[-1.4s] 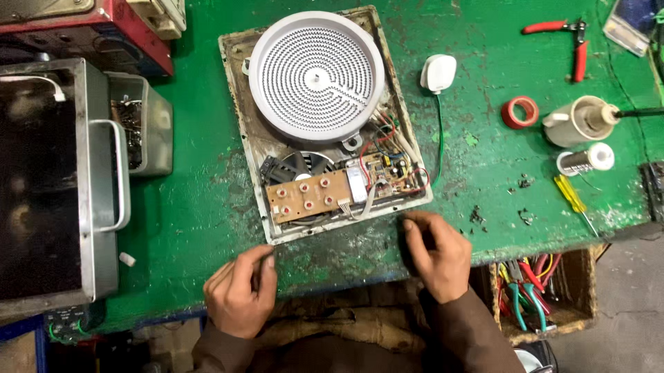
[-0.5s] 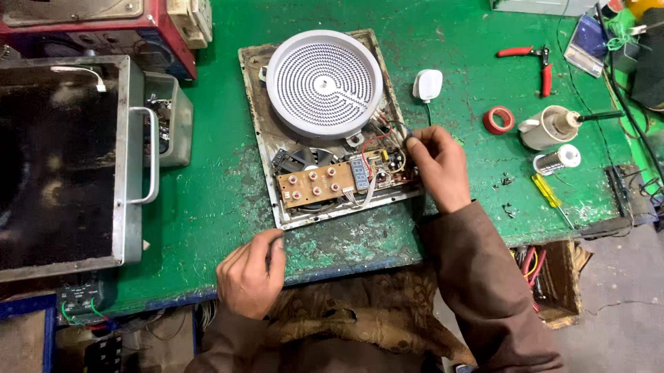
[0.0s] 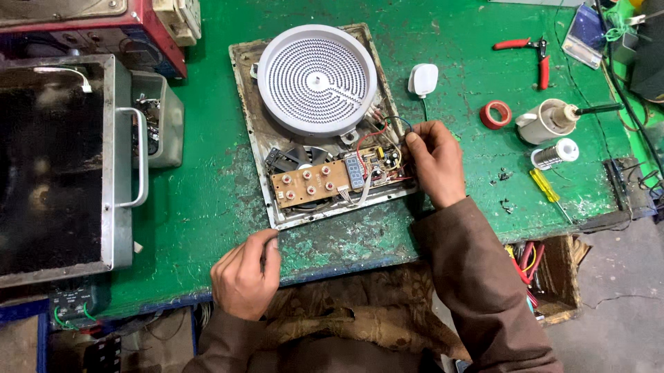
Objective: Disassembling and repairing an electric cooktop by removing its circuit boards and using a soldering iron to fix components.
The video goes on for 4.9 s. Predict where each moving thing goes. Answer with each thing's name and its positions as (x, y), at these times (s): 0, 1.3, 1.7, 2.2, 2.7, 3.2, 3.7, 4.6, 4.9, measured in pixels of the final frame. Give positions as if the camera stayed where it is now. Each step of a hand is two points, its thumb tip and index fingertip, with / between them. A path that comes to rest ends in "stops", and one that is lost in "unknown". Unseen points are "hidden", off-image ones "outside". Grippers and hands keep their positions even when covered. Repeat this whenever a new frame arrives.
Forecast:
thin blue wire: (398, 119) (420, 125) (402, 144) (401, 135) (399, 153) stops
left hand: (270, 242)/(274, 234) (270, 240)/(276, 232) (271, 241)/(276, 233) (273, 241)/(276, 232) (261, 240)/(260, 234) (269, 241)/(258, 225) (270, 242)/(254, 217) stops
right hand: (411, 136)/(411, 137) (446, 137)/(449, 131) (425, 165)/(424, 159) (424, 169)/(422, 155) (422, 181)/(420, 170) (419, 181)/(419, 176) (417, 200)/(417, 198) (534, 217)/(544, 188) (524, 295)/(538, 281)

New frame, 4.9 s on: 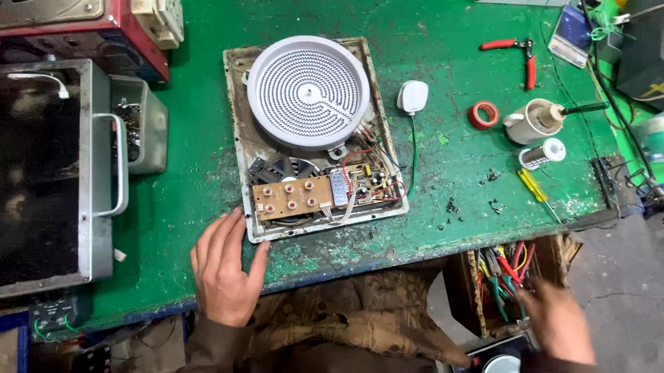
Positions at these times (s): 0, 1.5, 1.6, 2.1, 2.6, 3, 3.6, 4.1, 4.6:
red-handled long screwdriver: hidden hidden hidden (492, 278) (490, 286) (485, 301) (471, 290) (469, 300) (394, 269)
left hand: (265, 243)/(245, 221) (257, 237)/(242, 215) (260, 238)/(244, 216) (262, 245)/(246, 219) (277, 265)/(276, 239) (358, 326)/(368, 304) (360, 328)/(362, 317) (358, 320)/(359, 311) (311, 295)/(294, 299)
right hand: (517, 294)/(531, 280) (472, 276)/(479, 286) (475, 276)/(472, 275) (498, 292)/(505, 282) unknown

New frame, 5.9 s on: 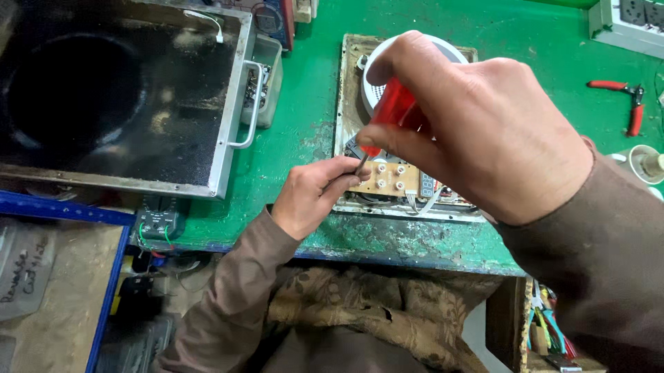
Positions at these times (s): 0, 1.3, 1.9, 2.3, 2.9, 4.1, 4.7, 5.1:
red-handled long screwdriver: (373, 143) (365, 147) (361, 145) (340, 201) (532, 205) (489, 132) (473, 125) (472, 115)
left hand: (358, 179)/(366, 168) (373, 179)/(350, 176) (359, 169)/(352, 160) (355, 190)/(353, 187) (353, 178)/(345, 180) (456, 156)/(466, 145) (448, 153)/(450, 146) (447, 149)/(456, 142)
right hand: (363, 137)/(388, 85) (371, 150)/(412, 113) (336, 163)/(350, 91) (350, 190)/(344, 180) (471, 201)/(478, 186) (494, 123)/(539, 57) (468, 104)/(531, 64) (511, 104)/(485, 116)

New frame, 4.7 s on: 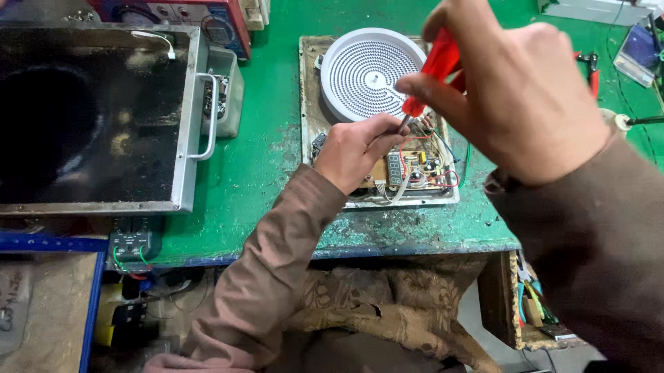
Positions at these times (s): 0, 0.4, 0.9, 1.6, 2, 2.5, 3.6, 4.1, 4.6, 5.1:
red-handled long screwdriver: (414, 107) (413, 97) (416, 85) (404, 96) (403, 107) (438, 77) (608, 141) (533, 186) (532, 185) (523, 183)
brown display and button circuit board: (368, 174) (368, 174) (368, 174) (368, 174) (368, 174) (368, 174) (368, 174) (359, 171) (366, 199) (360, 232)
left hand: (400, 138)/(402, 130) (400, 134)/(408, 127) (412, 136)/(392, 127) (390, 155)/(382, 147) (388, 158)/(382, 147) (378, 164)/(383, 148) (307, 199)/(293, 153) (335, 195)/(336, 157) (350, 222)/(347, 182) (360, 261)/(331, 237)
right hand: (401, 86)/(448, 40) (439, 81)/(417, 95) (392, 21)/outside (385, 121)/(398, 109) (389, 125)/(395, 107) (415, 110)/(430, 84) (587, 154)/(621, 129) (502, 208)/(523, 184) (502, 211)/(520, 189) (495, 212)/(506, 192)

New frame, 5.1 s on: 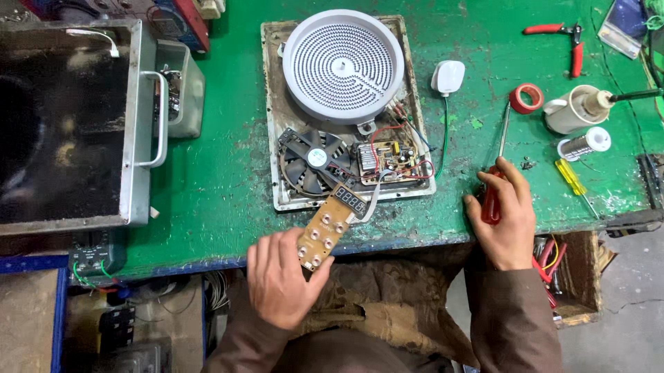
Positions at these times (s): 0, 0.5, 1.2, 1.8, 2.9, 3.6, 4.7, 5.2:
red-handled long screwdriver: (498, 166) (498, 163) (504, 161) (518, 162) (387, 127) (379, 142) (391, 132) (391, 151)
left hand: (331, 255)/(299, 233) (347, 259)/(304, 223) (328, 237)/(309, 204) (294, 213)/(282, 192) (379, 150)/(388, 148) (374, 161)/(379, 157) (385, 163)/(379, 139) (378, 167)/(382, 131)
right hand: (471, 197)/(481, 175) (466, 196)/(480, 174) (481, 196)/(493, 170) (509, 189)/(521, 175) (378, 112)/(389, 57) (367, 133)/(376, 82) (361, 152)/(437, 92) (401, 176)/(381, 129)

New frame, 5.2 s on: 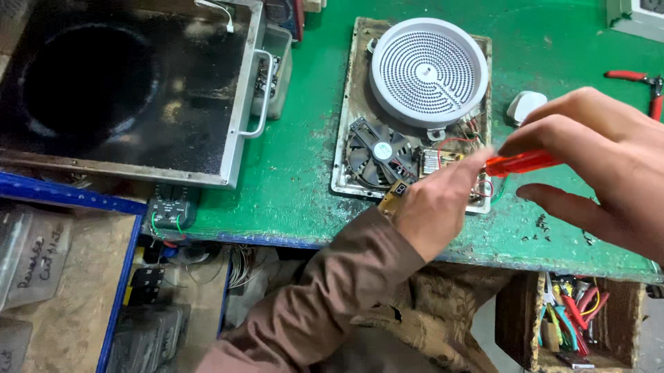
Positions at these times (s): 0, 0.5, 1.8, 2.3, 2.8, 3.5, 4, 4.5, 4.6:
red-handled long screwdriver: (500, 166) (512, 170) hidden hidden outside (567, 157) (556, 162) (567, 162) (562, 158)
left hand: (468, 179)/(489, 145) (497, 182)/(471, 174) (438, 204)/(438, 198) (317, 206)/(302, 191) (385, 180)/(390, 155) (524, 180)/(524, 177) (522, 182)/(545, 171) (542, 188)/(542, 166) (530, 186)/(541, 171)
right hand: (519, 191)/(508, 142) (529, 172)/(552, 144) unknown

